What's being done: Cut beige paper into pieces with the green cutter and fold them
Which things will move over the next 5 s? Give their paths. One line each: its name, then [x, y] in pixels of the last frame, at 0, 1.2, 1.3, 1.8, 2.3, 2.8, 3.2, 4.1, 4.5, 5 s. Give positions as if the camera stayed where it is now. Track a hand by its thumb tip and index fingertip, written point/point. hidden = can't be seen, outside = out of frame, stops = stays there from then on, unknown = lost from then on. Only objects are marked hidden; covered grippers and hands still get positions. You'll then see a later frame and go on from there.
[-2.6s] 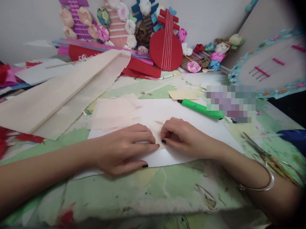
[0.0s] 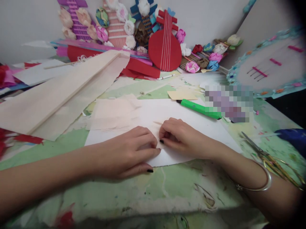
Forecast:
small beige paper piece: [157, 134] [159, 128] [157, 126] [158, 125] [159, 125] [161, 123] [165, 120] [162, 118] [161, 118] [159, 116]
left hand: [152, 168]/[161, 157] [152, 171]/[161, 142] [151, 171]/[160, 141] [152, 170]/[158, 141] [151, 168]/[157, 141] [150, 149]/[155, 132] [151, 146]/[159, 133] [157, 122]/[154, 127] [158, 126]/[157, 130] [145, 122]/[148, 120]
right hand: [164, 140]/[163, 142] [174, 137]/[164, 137] [170, 143]/[159, 141] [169, 142]/[165, 144] [172, 121]/[164, 117] [174, 116]/[166, 108] [179, 113]/[169, 111] [168, 125]/[162, 122] [166, 121]/[161, 123] [171, 118]/[167, 122]

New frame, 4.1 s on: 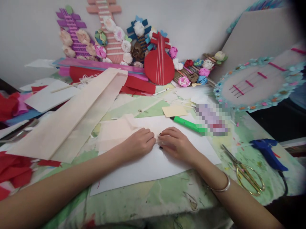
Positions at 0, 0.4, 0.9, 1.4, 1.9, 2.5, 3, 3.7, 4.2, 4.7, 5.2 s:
left hand: [153, 142]/[151, 144] [155, 145]/[154, 148] [144, 143]/[147, 142] [147, 143]/[147, 144] [147, 142]/[147, 144] [147, 144]/[147, 145] [147, 146]/[150, 145] [147, 144]/[147, 146] stops
right hand: [162, 144]/[157, 142] [161, 141]/[157, 142] [165, 137]/[162, 141] [164, 139]/[161, 141] [166, 138]/[161, 141] [167, 140]/[162, 142] [169, 140]/[164, 141] [166, 142]/[164, 144] [166, 142]/[165, 144] stops

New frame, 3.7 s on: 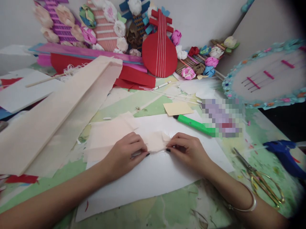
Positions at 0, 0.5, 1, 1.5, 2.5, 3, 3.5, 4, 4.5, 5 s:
small beige paper piece: [156, 142] [156, 141] [156, 141] [156, 141] [155, 135] [157, 135] [158, 134] [156, 135] [155, 136] [154, 137]
left hand: [146, 150]/[146, 153] [145, 147]/[145, 151] [145, 147]/[145, 151] [145, 147]/[145, 149] [147, 154]/[155, 145] [147, 154]/[153, 148] [147, 154]/[150, 151] [147, 154]/[154, 145] [146, 152]/[148, 150] [143, 151]/[143, 152]
right hand: [170, 148]/[166, 150] [169, 147]/[168, 150] [169, 146]/[170, 149] [168, 145]/[171, 149] [165, 149]/[157, 143] [168, 147]/[161, 143] [176, 142]/[171, 146] [165, 149]/[158, 144] [169, 146]/[163, 145] [170, 147]/[165, 146]

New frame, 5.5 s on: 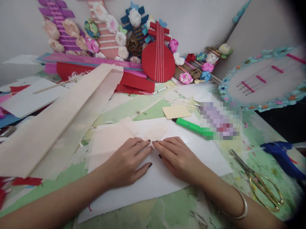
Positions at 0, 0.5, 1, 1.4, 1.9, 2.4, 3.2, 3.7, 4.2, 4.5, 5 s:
small beige paper piece: [155, 135] [157, 143] [151, 148] [154, 145] [157, 147] [155, 147] [154, 145] stops
left hand: [148, 162]/[154, 150] [145, 152]/[153, 147] [146, 148]/[151, 143] [148, 150]/[152, 141] [145, 148]/[147, 150] [145, 148]/[148, 147] [144, 147]/[146, 150] [145, 148]/[144, 152] [143, 147]/[142, 151] stops
right hand: [163, 153]/[154, 143] [166, 154]/[161, 134] [160, 154]/[154, 148] [170, 143]/[161, 145] [171, 142]/[163, 138] [168, 146]/[162, 146] [167, 147]/[164, 150] stops

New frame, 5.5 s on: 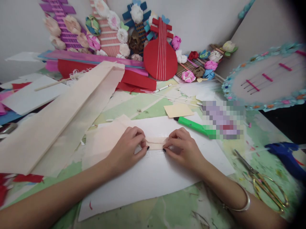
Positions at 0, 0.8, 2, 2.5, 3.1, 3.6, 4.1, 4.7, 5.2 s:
small beige paper piece: [156, 143] [157, 144] [156, 144] [155, 144] [159, 139] [158, 138] [159, 137] [158, 139] [153, 141]
left hand: [145, 145]/[143, 149] [148, 151]/[151, 151] [144, 155]/[148, 155] [139, 152]/[142, 157] [150, 159]/[155, 148] [154, 165]/[160, 147] [153, 166]/[156, 152] [148, 160]/[147, 162] [150, 150]/[149, 137]
right hand: [168, 147]/[165, 149] [165, 153]/[165, 157] [170, 153]/[171, 160] [172, 150]/[174, 158] [178, 142]/[170, 141] [164, 140]/[164, 127] [170, 135]/[167, 127] [172, 135]/[167, 127] [164, 138]/[160, 130]

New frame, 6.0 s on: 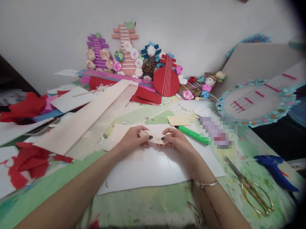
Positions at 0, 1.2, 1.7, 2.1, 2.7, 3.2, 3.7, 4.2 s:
small beige paper piece: [156, 138] [155, 138] [155, 138] [155, 138] [154, 137] [156, 144] [156, 145] [156, 153]
left hand: [152, 135]/[150, 133] [151, 138]/[151, 136] [146, 139]/[149, 135] [147, 137]/[149, 135] [147, 136]/[149, 135] [151, 137]/[146, 137] [155, 141]/[151, 131] [159, 148]/[152, 137]
right hand: [162, 140]/[163, 135] [162, 139]/[159, 135] [165, 141]/[163, 137] [165, 141]/[163, 137] [164, 141]/[162, 137] [162, 148]/[160, 143] [152, 150]/[154, 140] [153, 147]/[153, 139]

